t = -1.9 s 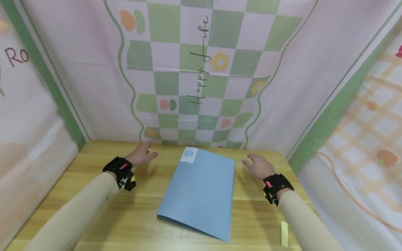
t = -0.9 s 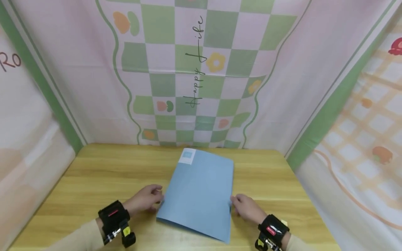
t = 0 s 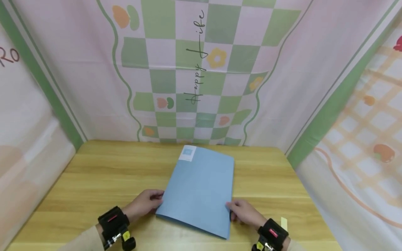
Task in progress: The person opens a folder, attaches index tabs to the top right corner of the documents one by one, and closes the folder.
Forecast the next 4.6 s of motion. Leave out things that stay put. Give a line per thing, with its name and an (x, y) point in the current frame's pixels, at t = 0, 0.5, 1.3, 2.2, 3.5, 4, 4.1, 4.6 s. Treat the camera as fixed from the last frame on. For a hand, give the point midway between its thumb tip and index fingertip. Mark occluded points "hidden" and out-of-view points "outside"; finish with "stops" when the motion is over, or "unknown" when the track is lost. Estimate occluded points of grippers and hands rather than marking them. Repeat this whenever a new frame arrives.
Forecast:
blue folder with documents: (199, 190) (200, 189) (208, 185) (193, 190) (170, 187) (168, 185) stops
left hand: (169, 199) (169, 198) (138, 190) (130, 196) unknown
right hand: (235, 211) (235, 224) (249, 201) (191, 183) (138, 195) (149, 207) (150, 208) (155, 214)

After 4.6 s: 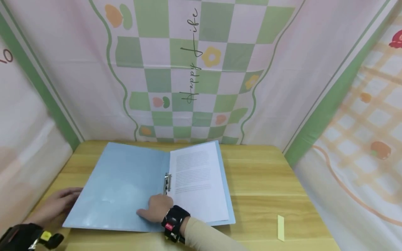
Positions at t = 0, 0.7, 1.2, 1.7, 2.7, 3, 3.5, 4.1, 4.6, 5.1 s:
blue folder with documents: (162, 186) (164, 188) (166, 186) (165, 189) (166, 190) (165, 193) (164, 203) (166, 210) stops
left hand: (85, 193) (112, 200) (119, 207) (120, 207) (116, 200) (112, 195) (105, 201) (76, 194) (73, 186) (118, 190)
right hand: (151, 214) (159, 213) (158, 198) (174, 182) (181, 186) (179, 187) (181, 200) (180, 207) (180, 206) (210, 201)

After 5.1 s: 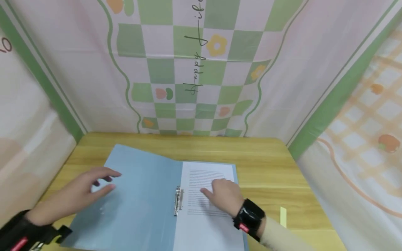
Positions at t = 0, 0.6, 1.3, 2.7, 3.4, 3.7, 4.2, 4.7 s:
pad of yellow index tabs: (283, 218) (283, 218) (283, 218) (283, 217) (282, 216) (280, 213) (265, 204) (247, 205)
left hand: (123, 183) (185, 214) (212, 243) (211, 242) (211, 242) (211, 243) (210, 239) (214, 223)
right hand: (214, 195) (270, 214) (288, 225) (289, 223) (289, 225) (288, 224) (276, 216) (259, 218)

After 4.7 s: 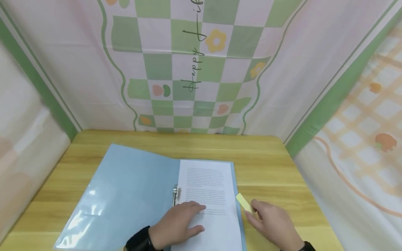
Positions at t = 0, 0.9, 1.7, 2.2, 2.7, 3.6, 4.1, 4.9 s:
pad of yellow index tabs: (245, 204) (212, 222) (208, 224) (208, 224) (206, 222) (206, 218) (205, 215) (205, 212)
left hand: (213, 222) (213, 216) (208, 214) (208, 214) (208, 213) (207, 208) (207, 205) (207, 204)
right hand: (257, 217) (226, 231) (222, 237) (222, 238) (224, 232) (227, 228) (224, 225) (223, 223)

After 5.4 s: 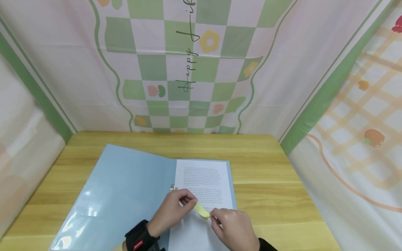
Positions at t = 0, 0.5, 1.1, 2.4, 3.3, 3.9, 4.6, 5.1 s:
single yellow index tab: hidden hidden hidden (205, 204) (203, 204) (204, 206) (211, 205) (215, 204)
left hand: (204, 202) (204, 202) (203, 202) (206, 199) (209, 208) (211, 210) (204, 206) (202, 204)
right hand: (219, 220) (218, 219) (213, 223) (216, 210) (214, 210) (215, 211) (221, 210) (226, 208)

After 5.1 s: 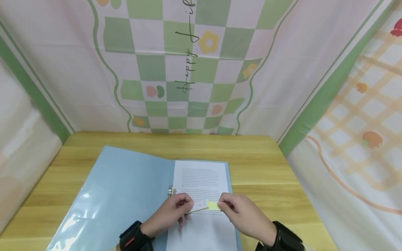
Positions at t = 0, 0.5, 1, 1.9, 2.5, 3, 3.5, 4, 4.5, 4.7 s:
pad of yellow index tabs: (198, 206) (199, 203) (197, 201) (206, 194) (250, 209) (261, 218) (267, 232) stops
single yellow index tab: (214, 206) (219, 202) (227, 200) (249, 188) (268, 183) (277, 183) (279, 182) (277, 182) (274, 179) (273, 176)
left hand: (200, 206) (199, 204) (198, 202) (220, 198) (251, 208) (263, 216) (269, 230) (272, 228) (276, 222) (270, 213)
right hand: (224, 210) (236, 206) (243, 204) (264, 194) (282, 188) (292, 188) (294, 187) (291, 187) (289, 184) (288, 181)

